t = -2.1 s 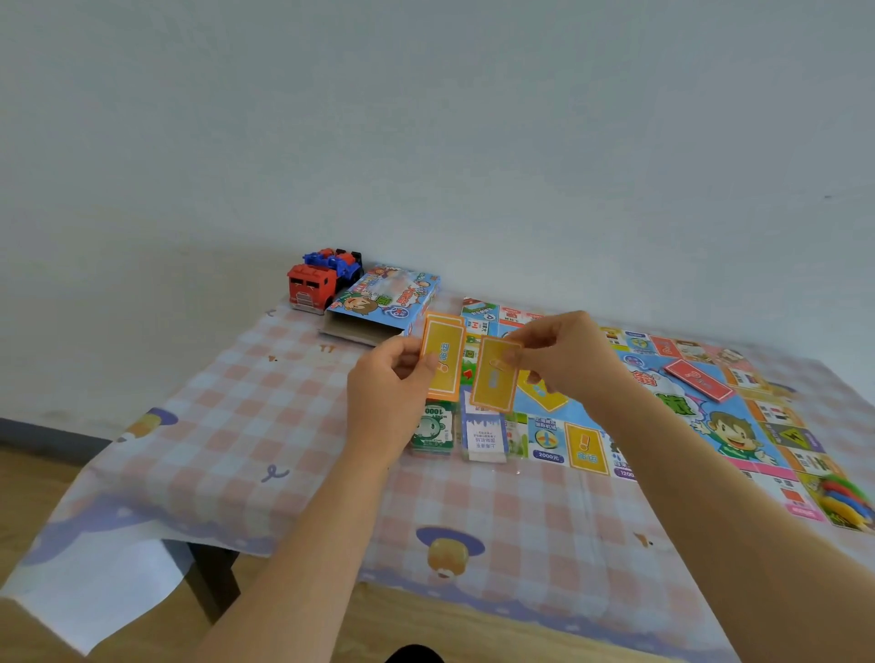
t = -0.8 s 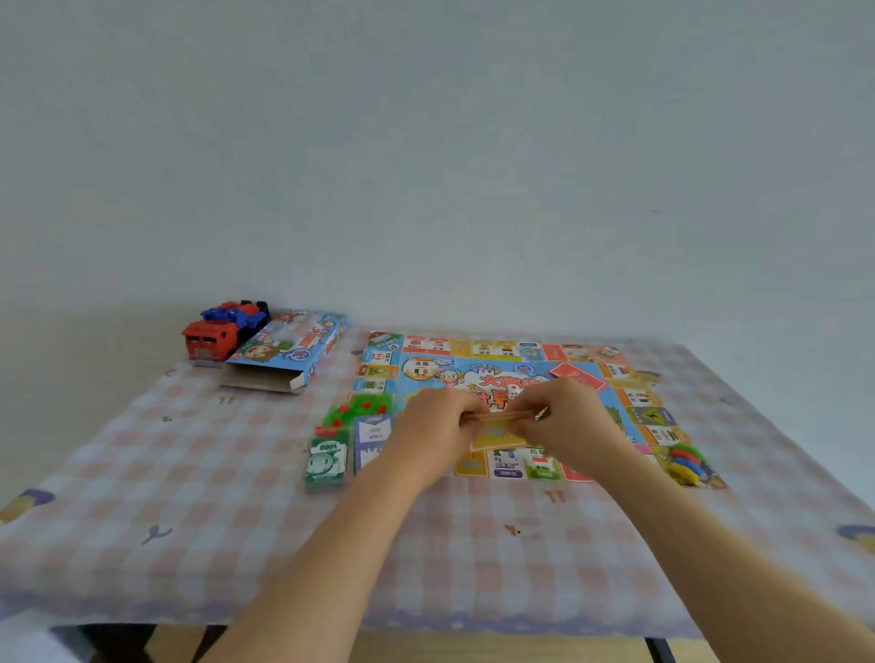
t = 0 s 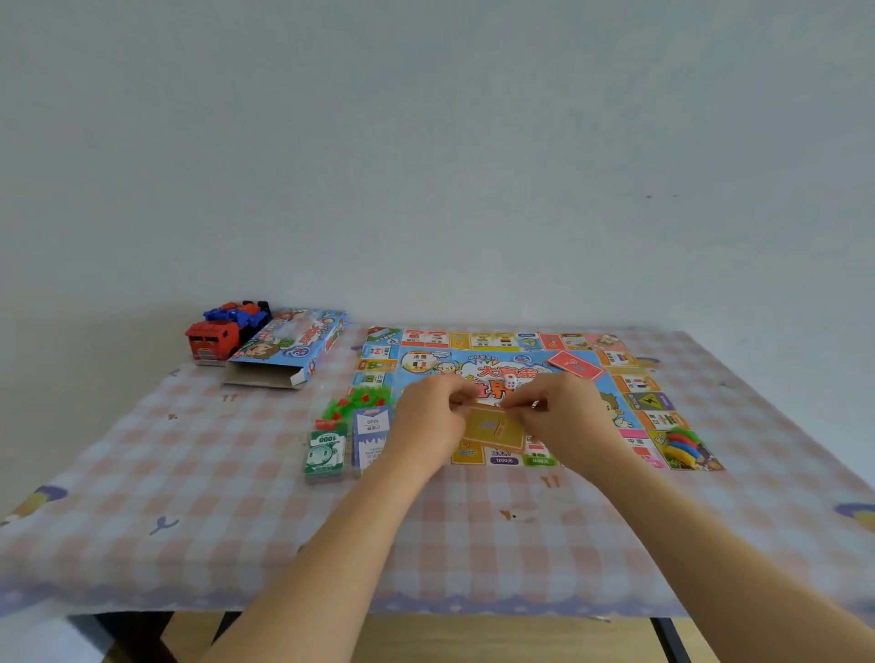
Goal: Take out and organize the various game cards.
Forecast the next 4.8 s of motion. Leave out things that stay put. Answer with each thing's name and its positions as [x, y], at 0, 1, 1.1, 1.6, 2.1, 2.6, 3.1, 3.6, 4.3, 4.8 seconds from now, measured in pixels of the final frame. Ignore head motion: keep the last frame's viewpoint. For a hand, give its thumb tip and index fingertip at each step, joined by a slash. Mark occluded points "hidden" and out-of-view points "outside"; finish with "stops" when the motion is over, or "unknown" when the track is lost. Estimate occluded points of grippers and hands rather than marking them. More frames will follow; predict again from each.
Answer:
stack of yellow game cards: [492, 427] [462, 344] [453, 347] [430, 386] [423, 392] [413, 395] stops
clear plastic tray with game pieces: [350, 428] [350, 428] [350, 428] [350, 428] [350, 428] [350, 428] [349, 430] [262, 447] [207, 465] [196, 467]
stack of assorted paper money: [324, 455] [324, 455] [324, 455] [324, 455] [324, 455] [324, 455] [321, 455] [225, 478] [172, 497] [162, 495]
left hand: [460, 399]/[480, 382] [438, 337]/[438, 328] [430, 340]/[432, 331] [398, 356]/[408, 352] [395, 354]/[412, 352] [382, 348]/[399, 343] [310, 393]/[314, 376] [218, 408]/[232, 384] [167, 422]/[174, 411] [131, 421]/[136, 404]
right hand: [517, 399]/[500, 396] [470, 351]/[477, 324] [456, 371]/[465, 332] [439, 399]/[462, 404] [416, 409]/[448, 396] [430, 376]/[444, 369] [396, 407]/[392, 414] [317, 420]/[317, 422] [235, 441]/[223, 434] [154, 476]/[159, 460]

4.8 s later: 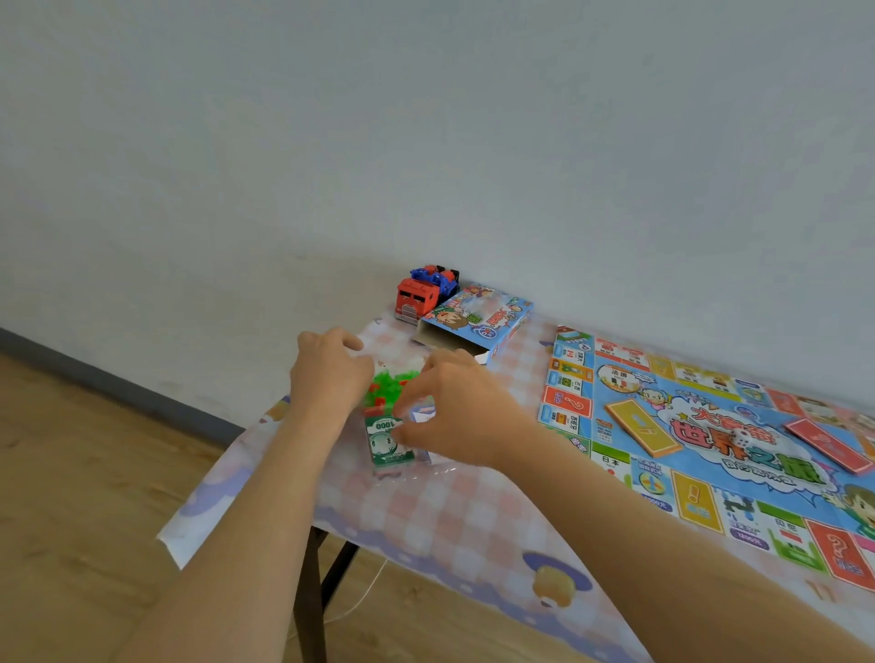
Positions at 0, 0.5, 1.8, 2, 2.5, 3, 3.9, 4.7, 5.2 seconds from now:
clear plastic tray with game pieces: [403, 421] [413, 427] [444, 436] [456, 432] [466, 408] [487, 406] [495, 415] [496, 418] [478, 412]
stack of assorted paper money: [388, 443] [390, 442] [492, 453] [508, 445] [504, 379] [503, 367] hidden hidden hidden
left hand: [356, 359]/[358, 343] [360, 369]/[372, 351] [468, 373]/[463, 366] [477, 381]/[464, 392] [442, 362]/[451, 377] [468, 368]/[479, 369] [474, 366]/[480, 364] [475, 371]/[482, 364] [457, 364]/[464, 358]
right hand: [389, 424]/[389, 408] [387, 451]/[393, 415] [485, 411]/[477, 426] [499, 407]/[490, 420] [528, 368]/[540, 362] [514, 364]/[513, 344] [493, 363]/[526, 369] [515, 361]/[524, 372] [528, 355]/[534, 364]

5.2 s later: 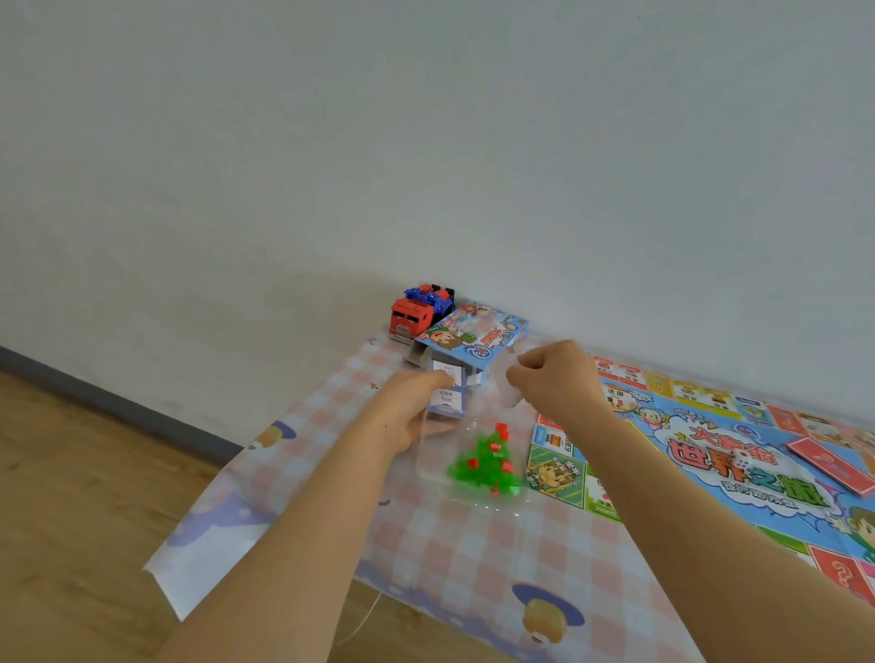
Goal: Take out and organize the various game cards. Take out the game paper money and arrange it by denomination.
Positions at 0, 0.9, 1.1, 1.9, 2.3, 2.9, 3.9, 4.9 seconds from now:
clear plastic tray with game pieces: [473, 435] [431, 428] stops
stack of assorted paper money: hidden [594, 406] [644, 427] [725, 465] [747, 452] [756, 465] [739, 466] [712, 444]
dark green 1000 paper money: hidden hidden hidden hidden hidden hidden [786, 480] [809, 478]
left hand: [451, 386]/[458, 381] [595, 392]/[594, 402] [632, 406]/[631, 415] [710, 428]/[715, 438] [735, 428]/[732, 433] [749, 450]/[756, 456] [762, 471]/[748, 452] [721, 450]/[714, 435]
right hand: [521, 376]/[527, 387] [601, 396]/[617, 430] [641, 414]/[653, 449] [748, 479]/[733, 462] [742, 474]/[756, 448] [774, 476]/[774, 479] [787, 489]/[793, 496] [823, 492]/[830, 489]

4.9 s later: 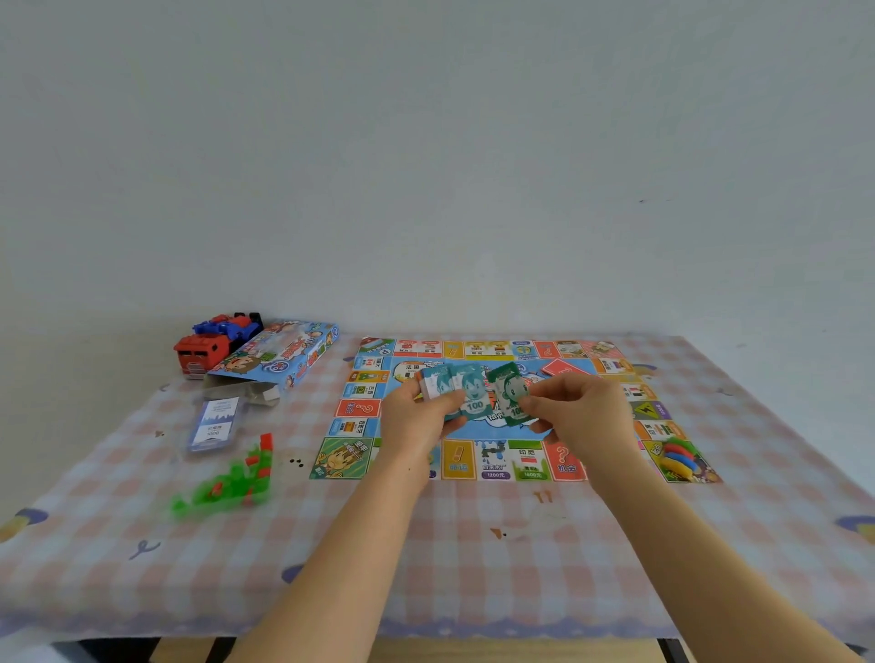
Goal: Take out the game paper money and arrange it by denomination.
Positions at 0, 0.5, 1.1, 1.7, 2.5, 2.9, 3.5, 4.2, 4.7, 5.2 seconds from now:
stack of assorted paper money: [454, 388] [447, 394] [462, 395] [542, 352] [582, 358] [583, 360] [583, 357] [591, 360] [587, 358] [569, 352]
dark green 1000 paper money: [511, 392] [518, 445] [516, 446] [651, 367] [644, 357] [646, 360] [645, 345] stops
teal 100 paper money: hidden hidden hidden hidden hidden hidden hidden [614, 362] [611, 364] [602, 378]
left hand: [463, 391]/[453, 381] [456, 399]/[445, 387] [472, 400]/[461, 393] [551, 357]/[543, 349] [589, 360]/[582, 349] [590, 362]/[581, 351] [591, 358]/[581, 347] [600, 356]/[593, 351] [598, 356]/[592, 350] [587, 355]/[580, 354]
right hand: [525, 399]/[528, 396] [522, 431]/[519, 431] [523, 432]/[517, 430] [653, 369]/[663, 365] [647, 355]/[653, 352] [653, 359]/[656, 353] [607, 347]/[610, 350] [614, 360]/[619, 362] [608, 360]/[612, 367] [601, 378]/[600, 374]

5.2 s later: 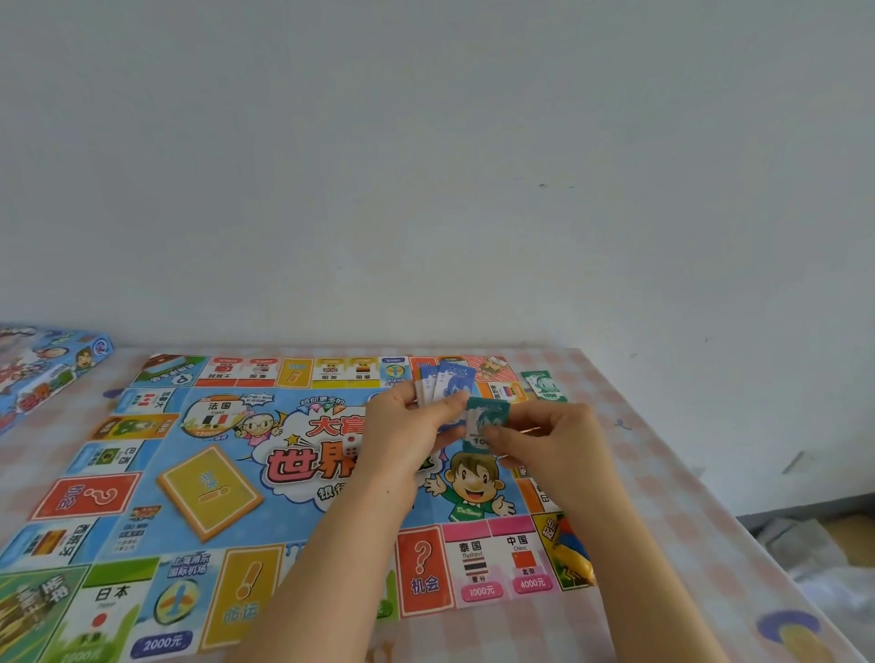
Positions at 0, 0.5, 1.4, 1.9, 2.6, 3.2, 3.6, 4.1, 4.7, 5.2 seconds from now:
stack of assorted paper money: [444, 387] [433, 380] [447, 388] [449, 387] [428, 452] hidden hidden hidden hidden hidden
teal 100 paper money: [485, 425] [478, 431] [542, 395] [583, 408] [531, 400] [497, 417] [500, 456] [504, 456] [521, 396] [568, 385]
left hand: [467, 391]/[459, 389] [451, 383]/[446, 383] [468, 389]/[460, 388] [470, 389]/[462, 387] [441, 480]/[421, 434] [495, 437]/[490, 410] [486, 446]/[495, 439] [483, 430]/[496, 427] [498, 405]/[489, 396] [514, 399]/[488, 379]
right hand: [485, 423]/[483, 420] [483, 430]/[477, 426] [547, 393]/[551, 363] [587, 405]/[577, 395] [538, 393]/[537, 384] [501, 423]/[501, 414] [504, 443]/[503, 428] [511, 452]/[498, 440] [528, 407]/[520, 407] [574, 392]/[578, 387]

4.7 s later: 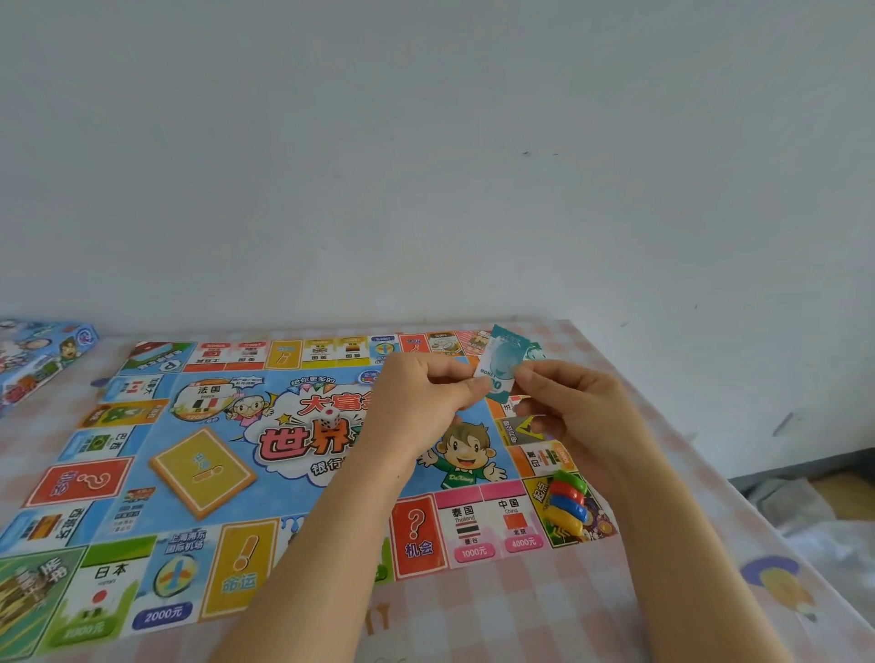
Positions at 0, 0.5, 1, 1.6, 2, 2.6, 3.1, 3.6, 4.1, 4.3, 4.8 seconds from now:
stack of assorted paper money: hidden hidden hidden hidden [406, 438] [391, 443] [410, 412] [410, 382] stops
teal 100 paper money: [505, 361] [552, 350] [565, 389] [558, 399] stops
left hand: [486, 375]/[478, 367] [501, 368]/[476, 350] [486, 363]/[483, 356] [468, 349]/[466, 345] [393, 317]/[403, 315] [370, 414]/[392, 413] [405, 382]/[400, 392] [420, 400]/[421, 382] [419, 380]/[419, 380] [425, 382]/[411, 377] [414, 363]/[413, 367]
right hand: [515, 376]/[508, 376] [562, 360]/[565, 354] [568, 392]/[576, 388] [576, 380]/[580, 381] [458, 391]/[458, 394] [391, 412]/[426, 441] [408, 401]/[432, 401] [424, 382]/[443, 375] [434, 375]/[441, 381] [434, 370]/[439, 381] [438, 366]/[442, 385]

